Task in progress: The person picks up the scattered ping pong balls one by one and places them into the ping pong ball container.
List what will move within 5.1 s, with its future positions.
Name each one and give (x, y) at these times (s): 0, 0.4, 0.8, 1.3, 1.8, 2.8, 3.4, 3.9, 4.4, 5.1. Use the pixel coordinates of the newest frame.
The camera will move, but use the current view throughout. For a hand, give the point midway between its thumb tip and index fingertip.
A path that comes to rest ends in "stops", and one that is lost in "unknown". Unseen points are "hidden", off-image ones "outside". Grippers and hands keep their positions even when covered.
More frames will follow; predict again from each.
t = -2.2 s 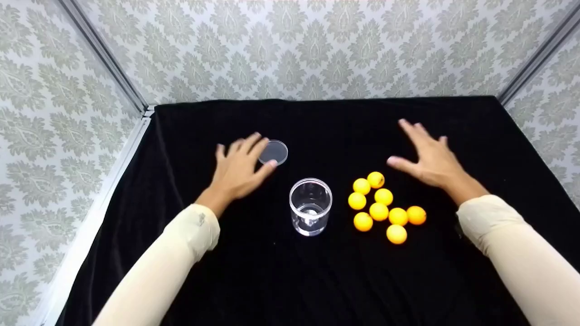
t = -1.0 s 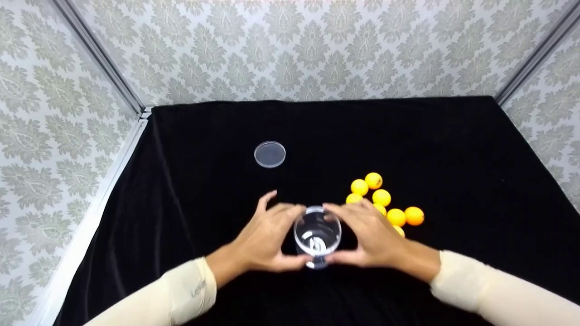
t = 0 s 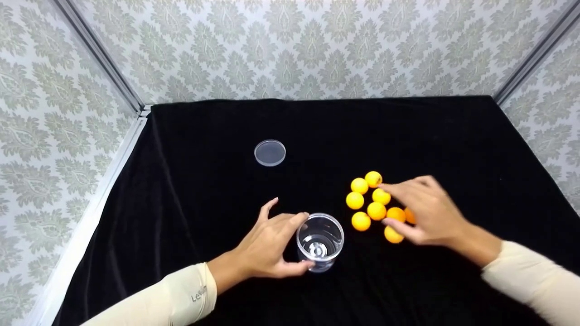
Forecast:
orange ping pong ball: (411, 215) (411, 215) (411, 215) (414, 215) (413, 215) (398, 199) (343, 227) (326, 233) (322, 257) (322, 257)
right hand: (377, 202) (408, 207) (406, 214) (405, 214) (404, 213) (389, 197) (334, 226) (318, 233) (320, 232) (345, 219)

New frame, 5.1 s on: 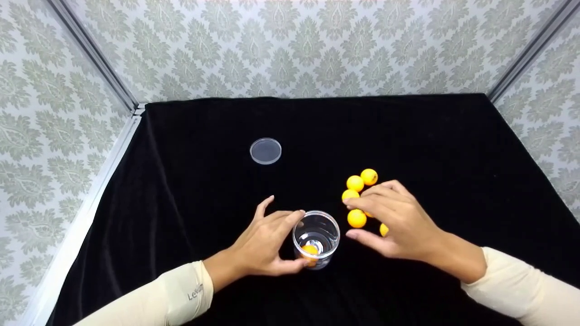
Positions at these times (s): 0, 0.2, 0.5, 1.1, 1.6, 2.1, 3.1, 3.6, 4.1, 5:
orange ping pong ball: (386, 230) (386, 230) (386, 230) (386, 230) (386, 230) (390, 229) (395, 217) (386, 209) (361, 210) (331, 214)
right hand: (341, 216) (351, 211) (370, 208) (382, 221) (383, 228) (382, 229) (387, 217) (377, 209) (355, 209) (322, 214)

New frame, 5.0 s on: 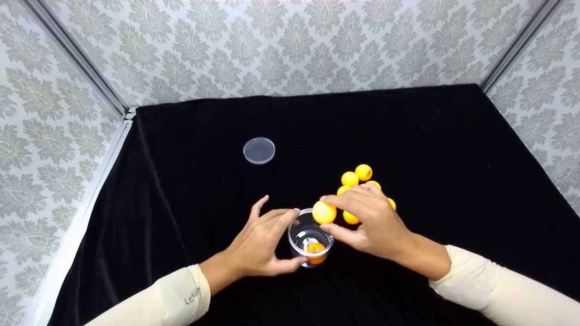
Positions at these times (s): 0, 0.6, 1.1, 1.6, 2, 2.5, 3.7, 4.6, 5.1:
orange ping pong ball: (324, 212) (307, 226) (305, 229) (306, 235) stops
right hand: (316, 213) (300, 225) (300, 226) (307, 223) (313, 219) (347, 198) (383, 195) (377, 202) (377, 205)

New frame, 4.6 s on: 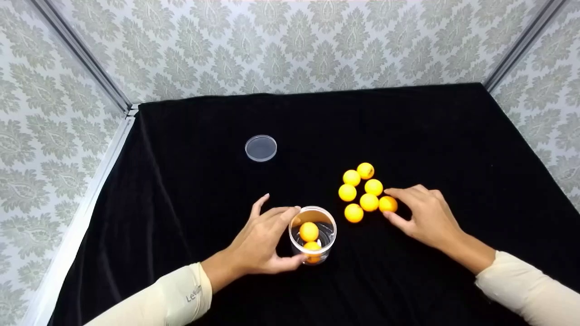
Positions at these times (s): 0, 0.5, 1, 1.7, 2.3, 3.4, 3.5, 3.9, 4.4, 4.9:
orange ping pong ball: (388, 205) (388, 204) (389, 204) (387, 197) (366, 201) (319, 220) (317, 220) (313, 223) (315, 223) (322, 235)
right hand: (379, 201) (378, 203) (379, 203) (378, 196) (359, 199) (311, 219) (309, 219) (304, 222) (305, 223) (312, 221)

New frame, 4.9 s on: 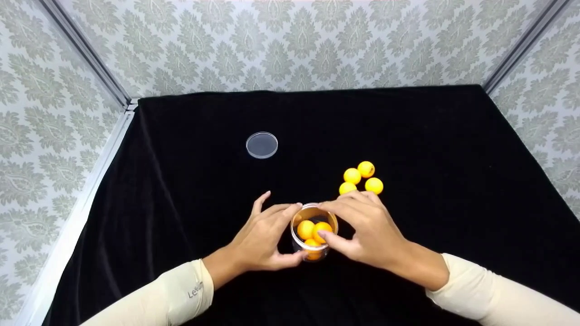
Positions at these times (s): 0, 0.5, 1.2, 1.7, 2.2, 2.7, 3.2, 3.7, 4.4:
right hand: (314, 218) (341, 188) (360, 177) (367, 172) (368, 177) stops

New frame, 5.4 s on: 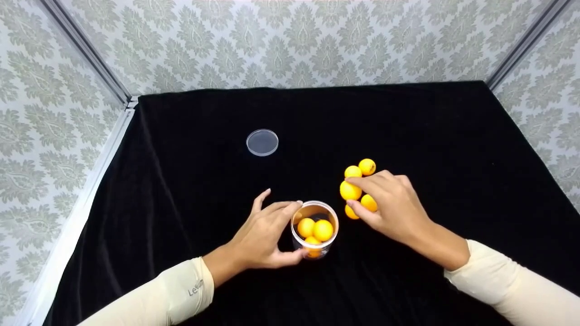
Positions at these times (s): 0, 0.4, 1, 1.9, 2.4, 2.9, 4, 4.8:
orange ping pong ball: (351, 189) (344, 194) (329, 207) (315, 219) (303, 233) stops
right hand: (343, 190) (336, 194) (320, 205) (307, 217) (307, 217) (313, 213) (363, 189) (364, 196)

